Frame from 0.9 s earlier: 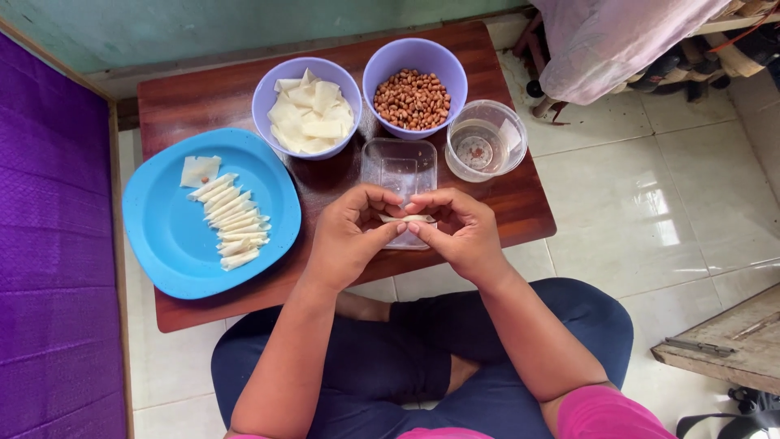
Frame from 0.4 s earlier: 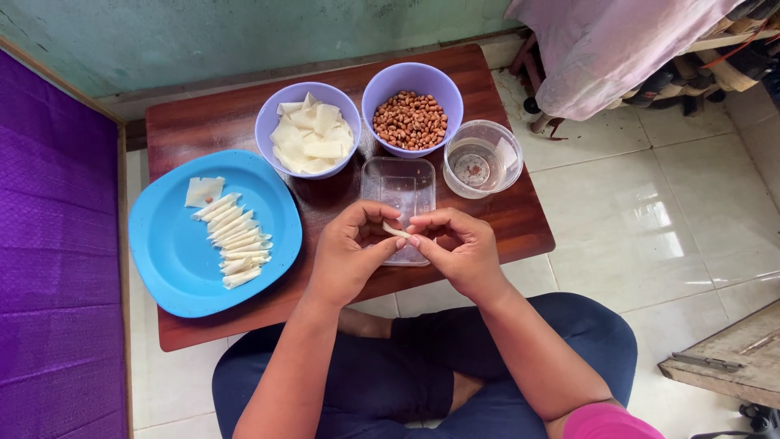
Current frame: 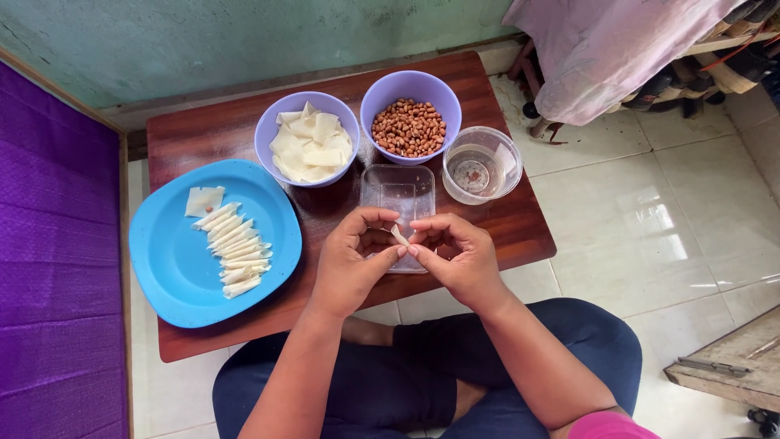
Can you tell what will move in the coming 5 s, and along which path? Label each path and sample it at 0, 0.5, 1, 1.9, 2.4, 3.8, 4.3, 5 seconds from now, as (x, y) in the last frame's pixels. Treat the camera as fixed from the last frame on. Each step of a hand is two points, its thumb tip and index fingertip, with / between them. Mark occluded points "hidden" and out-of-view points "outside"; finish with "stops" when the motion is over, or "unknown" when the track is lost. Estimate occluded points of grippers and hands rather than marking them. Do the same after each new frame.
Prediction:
small rolled pastry wrapper: (401, 237) (408, 230) (417, 238) (422, 243) (414, 242) (409, 247) (356, 272) (204, 306)
left hand: (407, 253)/(397, 221) (410, 246)/(398, 219) (410, 252)/(409, 226) (409, 253)/(413, 234) (409, 254)/(413, 235) (406, 265)/(409, 237) (327, 294)/(332, 276) (184, 317)/(189, 310)
right hand: (410, 250)/(413, 228) (410, 248)/(417, 209) (407, 254)/(407, 225) (413, 252)/(417, 240) (411, 254)/(414, 242) (417, 255)/(419, 241) (374, 272)/(380, 260) (224, 304)/(212, 301)

